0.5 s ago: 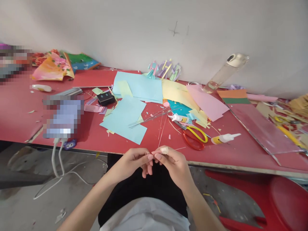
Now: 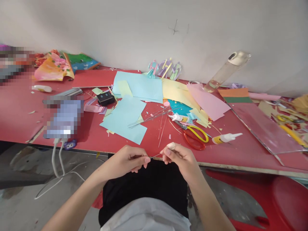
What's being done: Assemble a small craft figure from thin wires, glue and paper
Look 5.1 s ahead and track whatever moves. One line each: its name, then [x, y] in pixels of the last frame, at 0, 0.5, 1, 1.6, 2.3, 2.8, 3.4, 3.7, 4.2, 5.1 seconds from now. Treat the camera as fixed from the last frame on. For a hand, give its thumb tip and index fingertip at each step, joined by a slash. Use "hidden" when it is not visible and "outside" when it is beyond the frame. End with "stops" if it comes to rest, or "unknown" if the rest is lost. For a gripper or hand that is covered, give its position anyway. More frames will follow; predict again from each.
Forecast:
thin silver wire: [153, 157] [143, 139] [144, 136] [148, 137] [162, 147] [156, 156] [156, 152] stops
thin silver wire with pink piece: [163, 132] [163, 132] [161, 134] [159, 156] [161, 154] [159, 156] [159, 153] [160, 152] stops
left hand: [150, 158]/[143, 169] [135, 142]/[130, 154] [134, 142]/[133, 153] [143, 138]/[145, 150] [157, 148]/[152, 159] [160, 157]/[154, 165] [158, 151]/[156, 155] [159, 149]/[158, 150] [157, 146]/[156, 150] [156, 150]/[154, 154]
right hand: [165, 148]/[162, 155] [180, 129]/[176, 131] [167, 126]/[161, 130] [164, 145]/[164, 142] [164, 144]/[163, 144] [163, 145]/[163, 147] [163, 142]/[164, 144] [164, 141]/[165, 143] [164, 142]/[165, 145] [163, 143]/[164, 146]

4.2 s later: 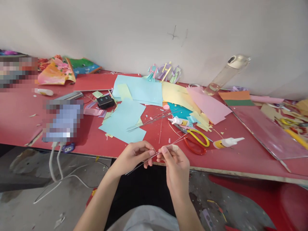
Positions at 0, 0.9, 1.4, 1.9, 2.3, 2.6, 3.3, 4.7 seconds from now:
thin silver wire with pink piece: [158, 153] [157, 155] [156, 156] stops
left hand: [155, 151]/[155, 155] [154, 155]/[153, 159] [155, 154]/[152, 160] [154, 156]/[151, 160] [154, 157]/[152, 162] [155, 157]/[152, 161] [156, 161]/[150, 163] [155, 160]/[152, 164]
right hand: [163, 147]/[163, 149] [162, 148]/[163, 150] [158, 150]/[158, 151] [157, 151]/[157, 152] [158, 151]/[158, 154] [157, 152]/[158, 154] [157, 153]/[157, 157] [168, 149]/[167, 151]

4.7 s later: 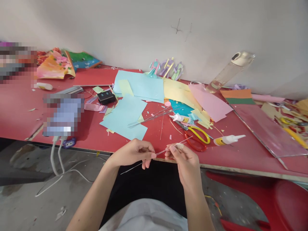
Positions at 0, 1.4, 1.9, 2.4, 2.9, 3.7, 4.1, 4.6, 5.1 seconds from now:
thin silver wire: [157, 155] [156, 154] [158, 155] [158, 153] [159, 154] [160, 167] [159, 160] stops
thin silver wire with pink piece: [158, 154] [158, 154] [159, 155] [159, 154] [160, 154] [161, 163] [159, 158] [159, 159] [162, 163]
left hand: [156, 155]/[153, 159] [156, 153]/[157, 160] [154, 158]/[158, 159] [155, 156]/[156, 155] [156, 155]/[156, 158] [159, 168]/[155, 170] [156, 160]/[154, 164] stops
right hand: [170, 145]/[168, 147] [162, 150]/[163, 152] [164, 149]/[164, 153] [164, 149]/[165, 152] [165, 150]/[166, 152] [162, 156]/[161, 156] [163, 160]/[161, 149] [164, 160]/[164, 150] [166, 159]/[163, 164]

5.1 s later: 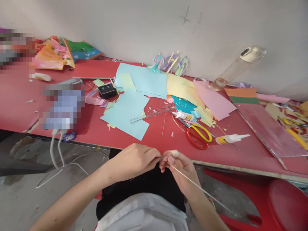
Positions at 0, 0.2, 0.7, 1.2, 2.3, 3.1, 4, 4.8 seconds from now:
thin silver wire: [160, 158] [160, 159] [159, 161] [159, 162] [162, 174] [157, 152] [161, 150] [160, 146]
thin silver wire with pink piece: [164, 160] [163, 162] [160, 165] [160, 166] [164, 175] [159, 151] [163, 147] [162, 146]
left hand: [158, 157]/[157, 161] [157, 159]/[155, 162] [154, 161]/[155, 165] [156, 166]/[156, 170] [163, 174]/[157, 177] [156, 152]/[155, 156] [158, 152]/[158, 157] [163, 146]/[156, 152]
right hand: [169, 156]/[165, 161] [165, 160]/[164, 161] [159, 167]/[163, 161] [159, 172]/[161, 173] [168, 185]/[169, 188] [178, 155]/[176, 156] [166, 149]/[169, 147] [167, 145]/[174, 146]

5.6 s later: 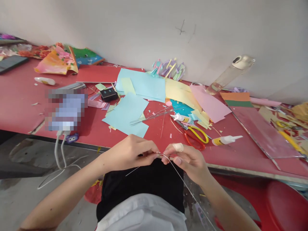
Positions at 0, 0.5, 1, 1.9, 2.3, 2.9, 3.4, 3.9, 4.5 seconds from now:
thin silver wire: [159, 154] [161, 158] [158, 159] [160, 158] [158, 157] [160, 156] [158, 158] [157, 169] [158, 168]
thin silver wire with pink piece: [163, 155] [164, 160] [161, 162] [161, 159] [161, 158] [163, 155] [160, 158] [162, 170] [160, 169]
left hand: [156, 154]/[155, 158] [155, 157]/[154, 162] [151, 156]/[150, 163] [157, 162]/[152, 166] [153, 159]/[154, 163] [158, 159]/[158, 163] [160, 159]/[154, 163] [158, 169]/[154, 172] [154, 168]/[152, 174]
right hand: [173, 158]/[164, 156] [173, 162]/[164, 164] [162, 166]/[161, 168] [173, 162]/[175, 177] [181, 154]/[175, 168] [167, 152]/[163, 149] [167, 157]/[160, 158] [171, 160]/[161, 160] [159, 172]/[164, 174]

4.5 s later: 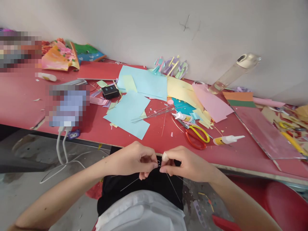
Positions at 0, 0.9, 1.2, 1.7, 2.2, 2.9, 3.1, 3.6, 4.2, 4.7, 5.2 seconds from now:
thin silver wire: [159, 166] [154, 168] [157, 165] [160, 163] [160, 162] [158, 167] [157, 166] [156, 168] [154, 180] stops
thin silver wire with pink piece: [161, 167] [158, 168] [160, 165] [161, 164] [161, 163] [160, 167] [160, 167] [159, 168] [156, 179] stops
left hand: [155, 166]/[152, 171] [147, 166]/[152, 173] [149, 163]/[154, 169] [149, 162]/[155, 161] [153, 168]/[157, 161] [151, 172]/[160, 169] [147, 171]/[157, 166] [147, 170]/[153, 169] [150, 186]/[153, 181] [154, 182]/[138, 184] [153, 178]/[142, 190]
right hand: [160, 170]/[165, 172] [161, 167]/[159, 176] [164, 166]/[162, 173] [161, 162]/[162, 171] [162, 162]/[163, 172] [161, 167]/[163, 175] [159, 167]/[162, 175] [158, 168]/[159, 177] [156, 176]/[159, 185] [154, 179]/[159, 187] [155, 179]/[162, 187]

